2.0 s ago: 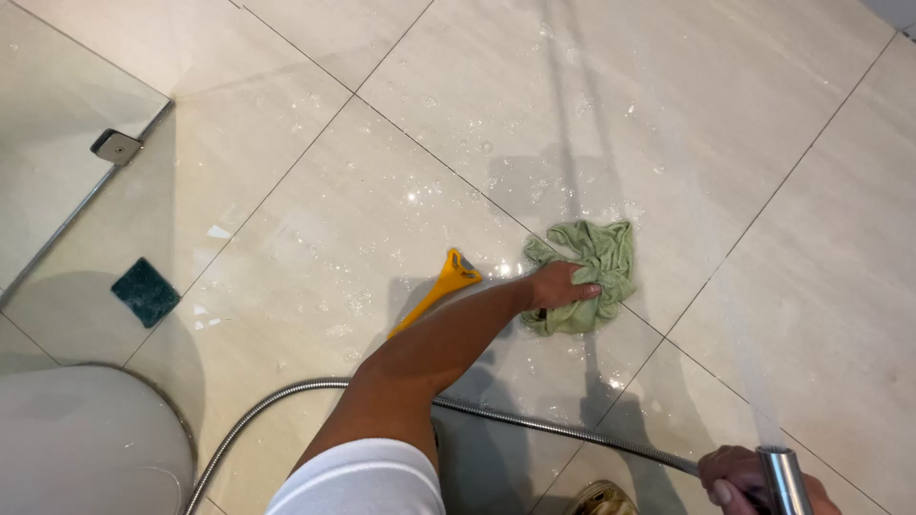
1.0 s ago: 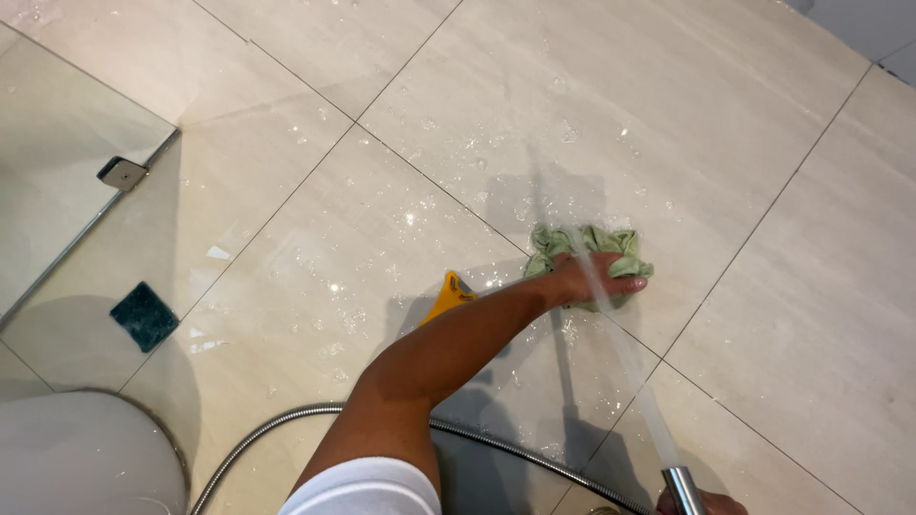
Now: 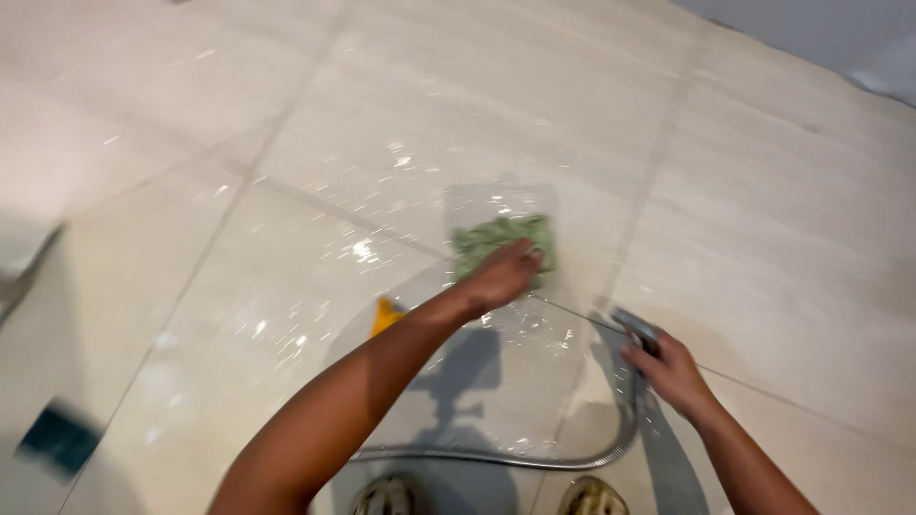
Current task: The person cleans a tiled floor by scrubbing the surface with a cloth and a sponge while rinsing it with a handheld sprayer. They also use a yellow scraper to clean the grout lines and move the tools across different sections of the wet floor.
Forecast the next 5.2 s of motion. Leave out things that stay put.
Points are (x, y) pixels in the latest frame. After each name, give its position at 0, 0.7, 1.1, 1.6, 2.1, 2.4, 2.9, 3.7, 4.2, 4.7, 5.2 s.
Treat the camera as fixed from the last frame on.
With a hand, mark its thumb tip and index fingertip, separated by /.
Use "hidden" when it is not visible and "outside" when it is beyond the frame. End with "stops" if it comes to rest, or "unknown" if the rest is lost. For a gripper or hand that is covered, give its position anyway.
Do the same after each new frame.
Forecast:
green cloth: (504, 246) (578, 289) (568, 351) (577, 358) (553, 369) (542, 350) (562, 344) (510, 419) (632, 354) outside outside
chrome handheld sprayer with hose: (637, 332) (660, 333) stops
left hand: (541, 252)/(532, 247) (541, 235)/(560, 249) (550, 277)/(564, 265) (588, 339)/(585, 338) (568, 331)/(567, 356) (501, 279)/(536, 298) (557, 308)/(557, 313) (548, 385)/(536, 400) (601, 333)/(597, 351) (886, 498)/(830, 481) outside
right hand: (626, 348)/(627, 344) (638, 275)/(596, 275) (602, 320)/(571, 322) (615, 321)/(570, 326) (583, 325)/(531, 339) (587, 318)/(555, 316) (595, 315)/(568, 324) (493, 440)/(509, 437) (695, 345)/(685, 335) outside outside

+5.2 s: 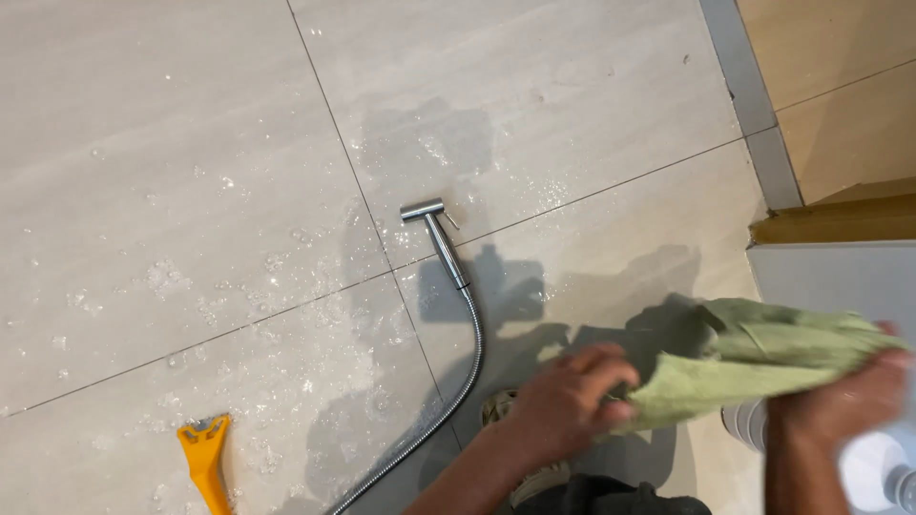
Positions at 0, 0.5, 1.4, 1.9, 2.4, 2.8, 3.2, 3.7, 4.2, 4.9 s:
green cloth: (751, 358) (668, 293) (671, 228) (696, 153) (510, 117) (531, 179) (615, 244) (643, 227) (645, 232) (639, 225)
left hand: (619, 413)/(614, 373) (444, 285)/(417, 247) (418, 263)/(404, 243) (409, 255)/(399, 236) (442, 270)/(405, 237) stops
right hand: (869, 363)/(847, 346) (677, 234)/(722, 229) (703, 147)/(731, 142) (735, 120)/(744, 120) (508, 121)/(525, 80) (543, 183)/(546, 139) (711, 207)/(724, 208) (710, 192)/(708, 182) (698, 193)/(703, 190) (688, 186)/(727, 178)

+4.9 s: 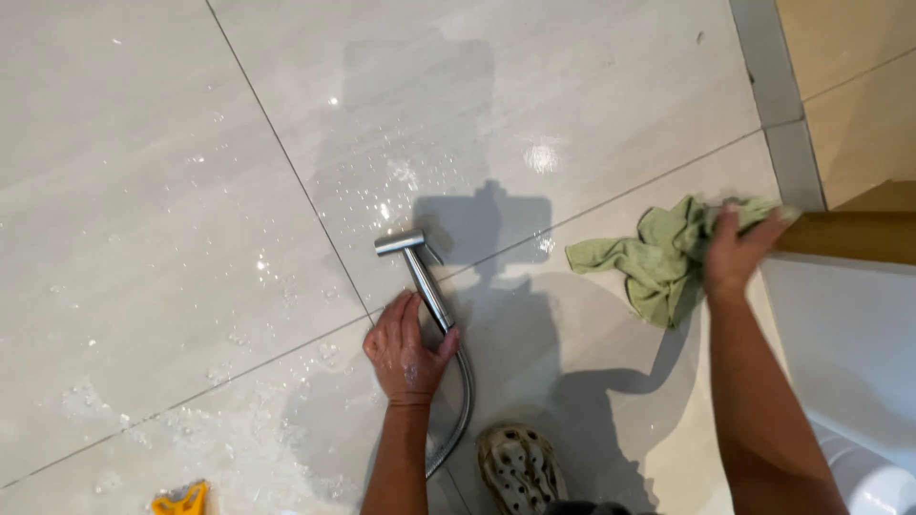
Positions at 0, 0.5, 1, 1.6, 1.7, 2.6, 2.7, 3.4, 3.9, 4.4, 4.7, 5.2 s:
green cloth: (670, 255) (694, 173) (437, 112) (723, 186) (702, 216) (583, 195) (653, 185) (688, 0) (308, 191) (628, 171) (425, 255) (497, 236)
chrome handheld sprayer with hose: (419, 275) (419, 275) (419, 275) (419, 275) (429, 272) (333, 328) (353, 305) (342, 277) (316, 311) outside outside outside
left hand: (453, 331)/(416, 299) (461, 338)/(421, 306) (465, 335)/(419, 302) (469, 324)/(431, 293) (468, 320)/(429, 290) (382, 351)/(350, 348) (391, 334)/(361, 329) (393, 328)/(367, 321) (374, 325)/(355, 322) (303, 468)/(285, 459) outside outside
right hand: (731, 217)/(777, 207) (735, 109)/(762, 76) (433, 98)/(409, 69) (782, 135)/(747, 124) (726, 156)/(741, 150) (646, 179)/(628, 154) (711, 187)/(710, 150) outside (308, 166)/(285, 144) (644, 130)/(652, 106) (419, 260)/(421, 232) (527, 230)/(519, 183)

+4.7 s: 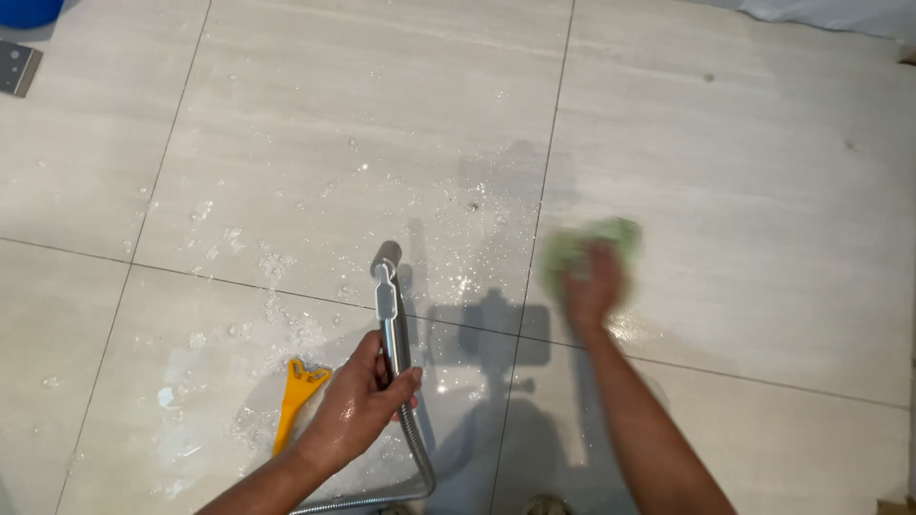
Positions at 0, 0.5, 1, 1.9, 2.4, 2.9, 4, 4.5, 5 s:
green cloth: (584, 266) (677, 252) (862, 474) outside (579, 128) (877, 165) outside outside (866, 198)
chrome handheld sprayer with hose: (389, 303) (394, 346) (601, 314) (663, 217) (640, 221) (641, 231) (713, 183) (703, 189) (717, 162)
left hand: (415, 374)/(403, 360) (450, 384)/(442, 354) (568, 371)/(563, 342) (589, 303)/(578, 288) (586, 300)/(572, 286) (580, 305)/(571, 289) (626, 283)/(622, 263) (623, 284)/(614, 271) (633, 282)/(631, 258)
right hand: (577, 268)/(592, 247) (710, 252)/(717, 220) (899, 456)/outside outside (568, 119)/(569, 103) outside outside outside outside

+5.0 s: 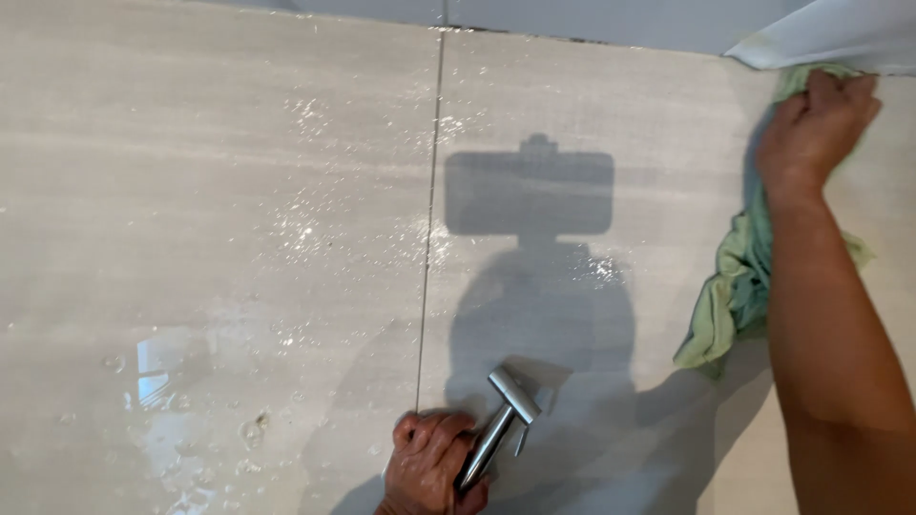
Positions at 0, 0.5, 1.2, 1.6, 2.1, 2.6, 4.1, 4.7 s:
green cloth: (747, 257) (661, 263) (478, 199) (344, 383) (566, 359) (277, 480) outside outside
chrome handheld sprayer with hose: (498, 423) (477, 413) (440, 431) (381, 500) outside outside outside outside
left hand: (474, 475)/(469, 441) (461, 471)/(454, 441) (446, 489)/(427, 457) outside outside outside outside outside
right hand: (829, 87)/(836, 74) (729, 134)/(722, 132) (448, 153)/(477, 88) (328, 359)/(303, 353) (548, 362)/(597, 319) (280, 490)/(272, 432) outside outside

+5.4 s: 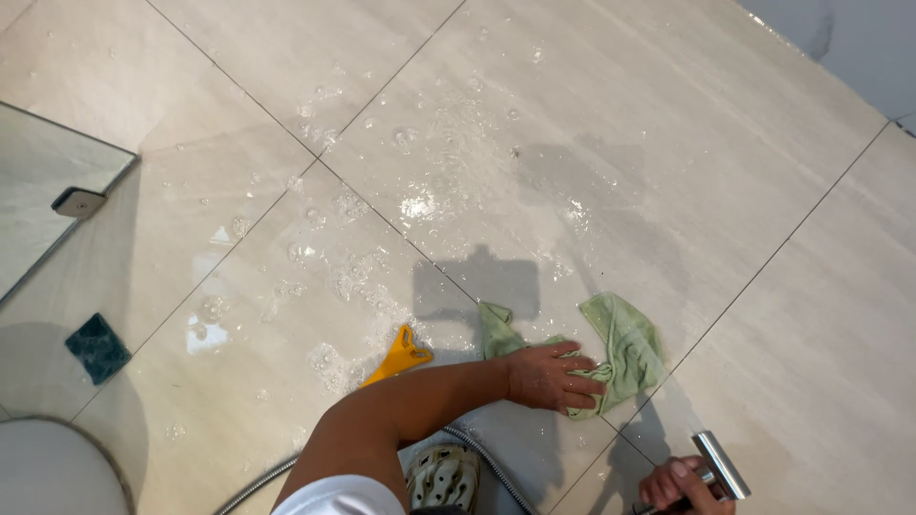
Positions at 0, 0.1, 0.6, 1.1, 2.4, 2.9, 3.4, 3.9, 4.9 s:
green cloth: (598, 358) (595, 357) (587, 351) (581, 345) (577, 345) (575, 349) (575, 318) (550, 226) (534, 186)
chrome handheld sprayer with hose: (707, 475) (709, 476) (729, 472) (745, 481) (700, 453) (703, 448) (696, 443) (682, 434) (654, 446)
left hand: (564, 415)/(591, 403) (560, 413)/(586, 400) (551, 402)/(577, 389) (541, 397)/(567, 383) (541, 402)/(564, 386) (536, 406)/(562, 389) (540, 365)/(567, 346) (550, 260)/(552, 218) (510, 237)/(499, 201)
right hand: (676, 465)/(683, 459) (682, 466)/(688, 462) (699, 461)/(701, 473) (719, 465)/(722, 475) (679, 450)/(683, 467) (685, 446)/(686, 462) (682, 442)/(682, 460) (666, 432)/(666, 450) (637, 448)/(635, 445)

